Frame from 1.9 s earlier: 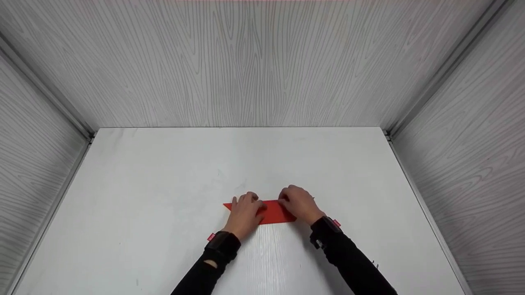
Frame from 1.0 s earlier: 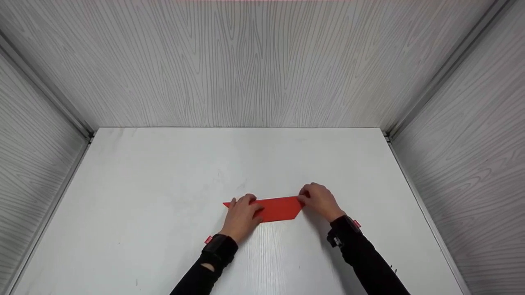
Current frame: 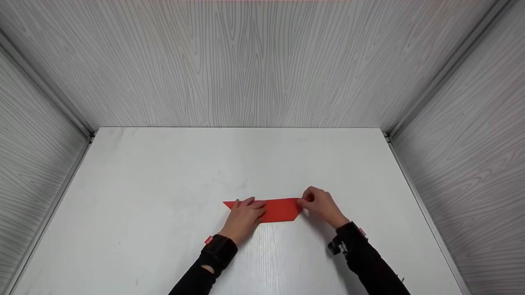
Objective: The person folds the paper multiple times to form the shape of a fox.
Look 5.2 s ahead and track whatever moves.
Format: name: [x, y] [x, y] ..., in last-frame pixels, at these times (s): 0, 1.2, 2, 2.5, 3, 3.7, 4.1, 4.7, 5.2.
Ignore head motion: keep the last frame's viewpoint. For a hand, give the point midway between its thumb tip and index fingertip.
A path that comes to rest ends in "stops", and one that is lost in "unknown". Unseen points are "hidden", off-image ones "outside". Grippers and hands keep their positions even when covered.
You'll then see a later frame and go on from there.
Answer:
right hand: [298, 198] [286, 202] [279, 211] [276, 215] [274, 217] [275, 218] [275, 219] [274, 221] [274, 225]

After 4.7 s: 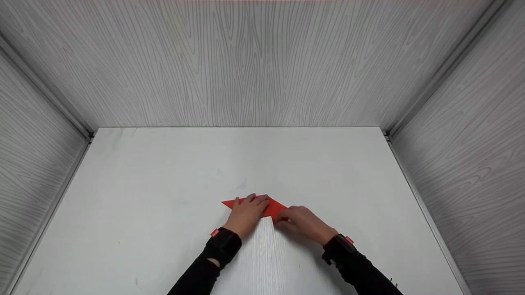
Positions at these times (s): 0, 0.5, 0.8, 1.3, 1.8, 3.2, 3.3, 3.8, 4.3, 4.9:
right hand: [273, 220] [274, 225] [275, 229] [277, 230] [279, 210] [275, 196] [277, 198] [291, 205] [290, 206] [283, 202]

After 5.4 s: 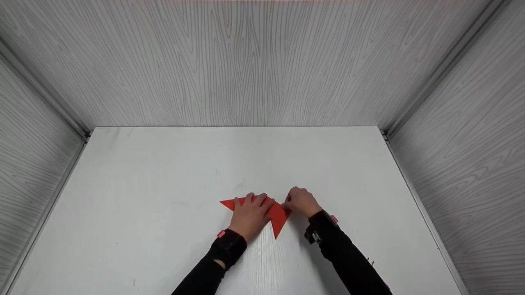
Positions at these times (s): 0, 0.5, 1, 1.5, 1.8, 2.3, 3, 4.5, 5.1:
left hand: [267, 205] [263, 203] [263, 202] [264, 204] [264, 204] [264, 203] [264, 204] [264, 202] [241, 197]
right hand: [282, 202] [281, 203] [281, 203] [277, 200] [272, 195] [273, 196] [286, 206] [272, 198] [273, 199]

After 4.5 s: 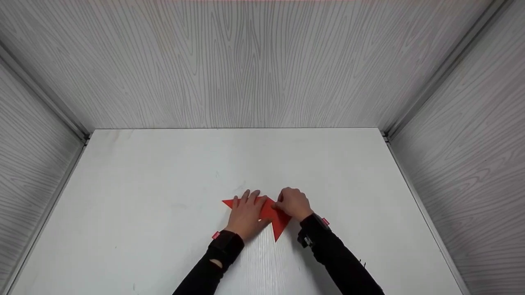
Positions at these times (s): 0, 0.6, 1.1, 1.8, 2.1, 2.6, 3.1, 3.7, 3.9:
left hand: [265, 204] [241, 199] [238, 200] [250, 201] [256, 207] [261, 212] [263, 215] [263, 216] [260, 212]

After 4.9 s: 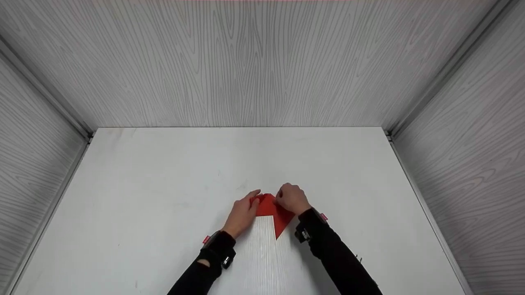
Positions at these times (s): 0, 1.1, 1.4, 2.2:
left hand: [257, 192] [264, 211] stops

